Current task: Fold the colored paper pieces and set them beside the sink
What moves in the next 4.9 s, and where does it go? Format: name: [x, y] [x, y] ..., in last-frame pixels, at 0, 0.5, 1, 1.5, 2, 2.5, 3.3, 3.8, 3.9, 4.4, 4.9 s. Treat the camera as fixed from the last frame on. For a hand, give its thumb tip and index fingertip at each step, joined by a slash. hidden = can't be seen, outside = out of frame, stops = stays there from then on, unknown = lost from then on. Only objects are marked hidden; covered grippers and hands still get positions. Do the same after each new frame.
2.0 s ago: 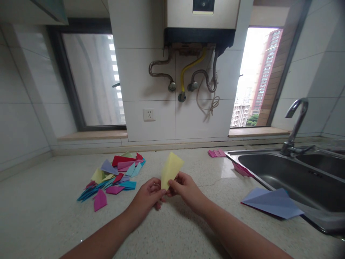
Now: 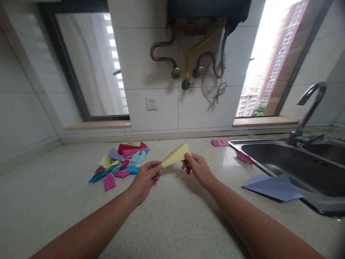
yellow paper airplane: [177, 155] [175, 157] [176, 156] [175, 159] [175, 160] [177, 158] [193, 148] [198, 150] [198, 150] [179, 168] [189, 159]
left hand: [162, 167]/[161, 163] [161, 165]/[161, 166] [163, 167]/[163, 169] [161, 166]/[161, 167] [160, 164]/[161, 161] [156, 162]/[160, 160] [160, 166]/[165, 169] [162, 167]/[166, 171] [162, 167]/[166, 172] [164, 169]/[168, 173] [167, 173]/[172, 178]
right hand: [186, 153]/[183, 163] [188, 153]/[185, 163] [194, 149]/[188, 156] [188, 156]/[186, 155] [187, 155]/[188, 151] [188, 153]/[187, 154] [199, 147]/[197, 147] [199, 147]/[199, 148] [199, 147]/[198, 147] [190, 155]/[187, 156] [197, 152]/[195, 150]

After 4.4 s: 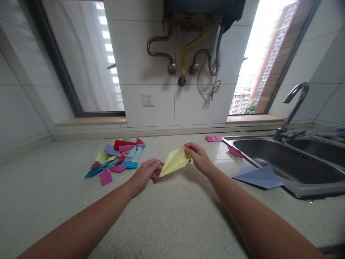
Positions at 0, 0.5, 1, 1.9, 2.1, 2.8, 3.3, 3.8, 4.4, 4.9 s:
yellow paper airplane: [175, 161] [184, 153] [200, 152] [172, 158] [171, 159] [171, 160] [170, 161] [173, 159] stops
left hand: [161, 162]/[164, 166] [164, 166]/[168, 171] [166, 171]/[169, 174] [162, 167]/[159, 158] [160, 165]/[160, 160] [157, 160]/[158, 158] [156, 159]/[157, 156] [157, 161]/[160, 158] [158, 162]/[160, 158] [159, 166]/[164, 163]
right hand: [185, 149]/[183, 150] [192, 146]/[190, 145] [198, 146]/[196, 144] [182, 154]/[180, 155] [180, 155]/[179, 157] [182, 152]/[180, 153] [182, 152]/[178, 153] [183, 151]/[179, 152] stops

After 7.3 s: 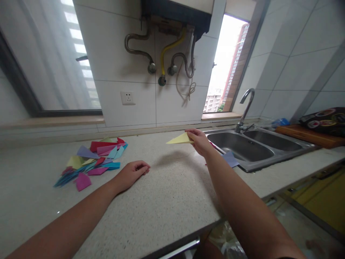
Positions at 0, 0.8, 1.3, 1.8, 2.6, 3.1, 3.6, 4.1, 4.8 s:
yellow paper airplane: [181, 139] [234, 141] [226, 152] [224, 155] [223, 160] [224, 161] [222, 160] stops
right hand: [187, 133]/[186, 132] [238, 143]/[240, 140] [232, 145]/[231, 145] [231, 146]/[230, 146] [232, 151]/[230, 151] [233, 153]/[231, 151] [232, 155]/[229, 152] [223, 144]/[218, 141] [157, 162]/[154, 159]

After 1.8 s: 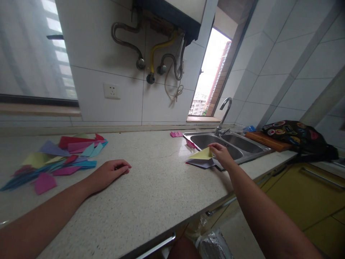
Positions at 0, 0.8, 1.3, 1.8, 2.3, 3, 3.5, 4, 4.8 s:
small blue folded paper: [86, 164] [86, 164] [86, 164] [86, 164] [86, 164] [86, 164] [86, 164] [90, 162] [127, 164]
left hand: [130, 168]/[131, 170] [129, 167]/[130, 170] [129, 168]/[130, 170] [129, 167]/[131, 170] [128, 167]/[130, 169] [128, 168]/[132, 168] [97, 164]/[102, 153] [94, 166]/[96, 161] [129, 169]/[131, 162]
right hand: [210, 147]/[208, 147] [210, 152]/[209, 152] [210, 153]/[209, 151] [210, 155]/[208, 153] [202, 144]/[199, 141] [139, 160]/[136, 157] [141, 160]/[138, 158] [141, 160]/[138, 158] [131, 163]/[131, 161]

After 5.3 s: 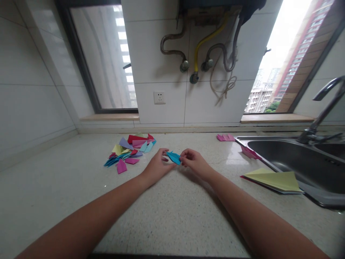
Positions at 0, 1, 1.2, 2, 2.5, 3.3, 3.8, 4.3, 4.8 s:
left hand: [176, 164]/[172, 152] [178, 165]/[178, 165] [177, 165]/[178, 165] [175, 160]/[175, 160] [174, 163]/[175, 161] [174, 162]/[175, 163] [176, 164]/[176, 159] stops
right hand: [179, 158]/[181, 158] [178, 160]/[179, 162] [179, 161]/[180, 163] [178, 162]/[179, 162] [178, 162]/[178, 162] [179, 165]/[178, 162] [179, 158]/[182, 157] [176, 163]/[178, 159] [176, 165]/[177, 160]

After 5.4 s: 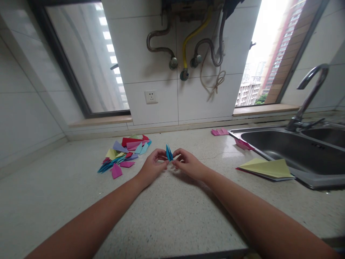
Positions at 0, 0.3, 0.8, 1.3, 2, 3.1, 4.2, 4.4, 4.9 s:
small blue folded paper: [169, 153] [170, 153] [172, 153] [170, 152] [168, 154] [193, 128] [211, 133] stops
left hand: [171, 161]/[167, 155] [171, 162]/[168, 155] [171, 162]/[170, 157] [169, 159]/[171, 157] [170, 159]/[171, 158] [194, 129]/[191, 129] [211, 134]/[208, 133] [211, 135]/[209, 133] [212, 136]/[211, 133]
right hand: [173, 163]/[173, 158] [173, 161]/[173, 159] [173, 161]/[173, 159] [176, 159]/[175, 157] [176, 161]/[174, 159] [214, 134]/[211, 133] [212, 137]/[211, 134] [214, 138]/[213, 135] [210, 135]/[208, 134]

